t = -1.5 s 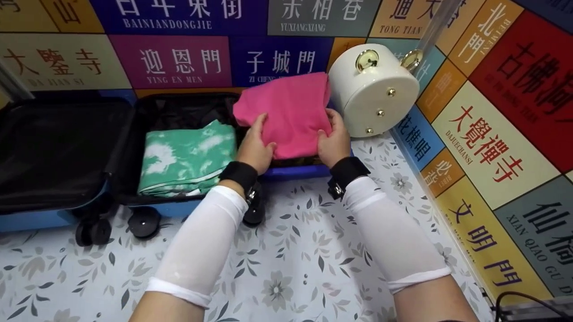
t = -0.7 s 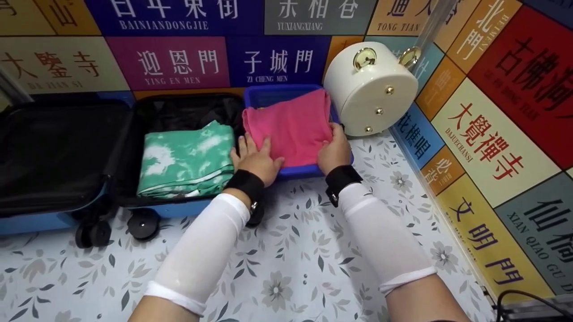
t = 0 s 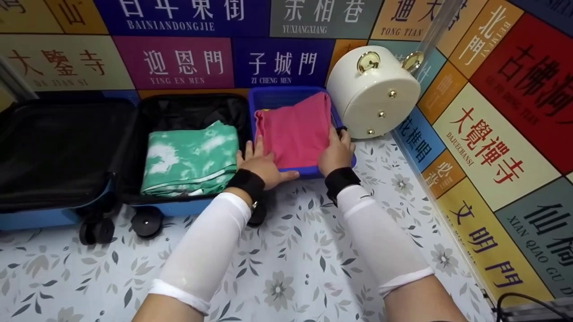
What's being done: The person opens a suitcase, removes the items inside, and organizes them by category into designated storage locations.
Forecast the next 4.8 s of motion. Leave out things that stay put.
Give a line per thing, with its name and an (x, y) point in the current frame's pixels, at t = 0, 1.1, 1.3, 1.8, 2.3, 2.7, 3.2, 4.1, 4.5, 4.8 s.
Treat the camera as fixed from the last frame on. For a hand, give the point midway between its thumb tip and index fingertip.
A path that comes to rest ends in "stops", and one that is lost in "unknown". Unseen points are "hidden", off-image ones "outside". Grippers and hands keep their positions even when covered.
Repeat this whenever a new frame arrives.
green and white tie-dye garment: (191, 160) (191, 160) (191, 160) (187, 159) (188, 159) (189, 159) (189, 158) (190, 155) (184, 144) (184, 125)
right hand: (335, 132) (239, 133) (230, 141) (227, 149) (227, 157) (226, 163) (228, 160) (229, 165) (222, 150) (226, 134)

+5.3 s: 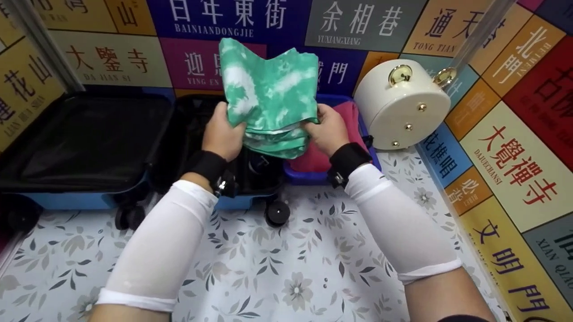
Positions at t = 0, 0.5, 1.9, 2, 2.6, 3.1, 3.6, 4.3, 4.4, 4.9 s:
green and white tie-dye garment: (271, 99) (319, 107) (328, 136) stops
left hand: (247, 112) (294, 117) (315, 161) (316, 162) (314, 164) (314, 163) (244, 150) (209, 161) (209, 161) unknown
right hand: (308, 113) (355, 118) (361, 148) (361, 149) unknown

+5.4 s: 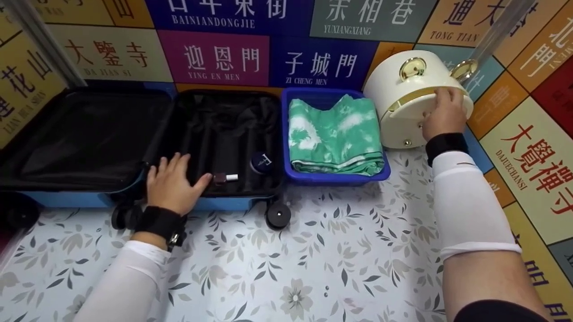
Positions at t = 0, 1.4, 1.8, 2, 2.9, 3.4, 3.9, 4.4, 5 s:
nail polish bottle with white cap: (225, 178) (225, 178) (225, 178) (225, 178) (225, 178) (225, 178) (229, 175) (232, 172) (251, 150)
cream half-round drawer with gold knob: (428, 106) (440, 120) stops
right hand: (437, 96) (452, 125) (455, 131) (455, 132) (362, 115) (314, 125) (317, 127) (317, 129) (310, 131)

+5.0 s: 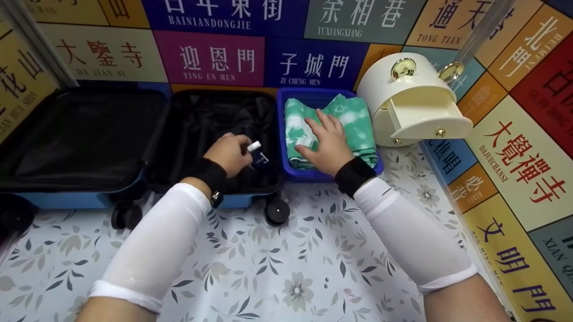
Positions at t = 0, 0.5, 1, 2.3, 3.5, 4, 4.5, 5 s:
nail polish bottle with white cap: (251, 148) (280, 140) (301, 131) (416, 104) hidden hidden (414, 108) (414, 108)
cream half-round drawer with gold knob: (430, 119) (430, 119) (430, 119) (430, 119) (430, 119) (430, 119) (430, 120) (422, 108)
left hand: (256, 148) (293, 139) (280, 138) unknown
right hand: (307, 129) (288, 136) (304, 126) (418, 100) (418, 103) (423, 103) (437, 116) (425, 111)

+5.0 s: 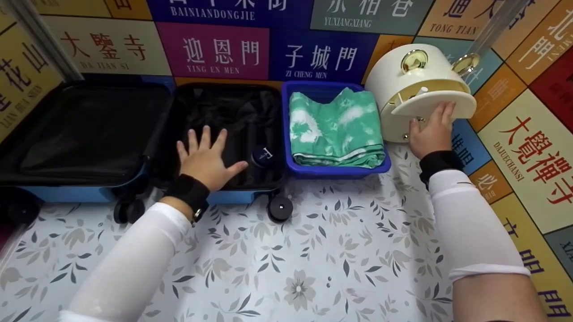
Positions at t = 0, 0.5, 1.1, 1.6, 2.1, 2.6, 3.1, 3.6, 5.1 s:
cream rectangular drawer with gold knob: hidden (403, 118) (403, 118) (403, 118) (403, 118) (403, 118) (403, 118) (421, 115) (425, 120)
right hand: (436, 106) (425, 94) (429, 87) (432, 88) (429, 90) (422, 87) (436, 99) (422, 113) (429, 127)

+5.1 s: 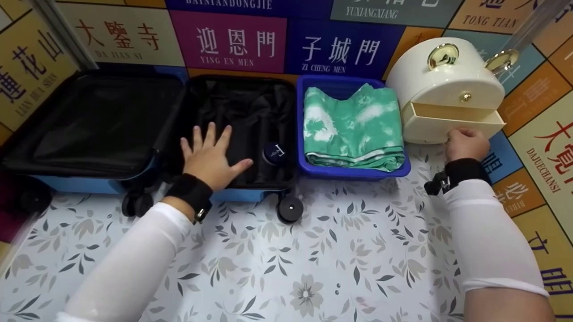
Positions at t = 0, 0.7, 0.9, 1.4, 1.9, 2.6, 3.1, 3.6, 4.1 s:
dark blue round jar: (274, 153) (274, 153) (274, 153) (274, 153) (274, 153) (277, 150) (279, 148) (275, 147) (282, 133)
cream rectangular drawer with gold knob: (453, 123) (458, 133) stops
right hand: (455, 129) (464, 144) (465, 145) (476, 127) (462, 120) (388, 118) (378, 122) unknown

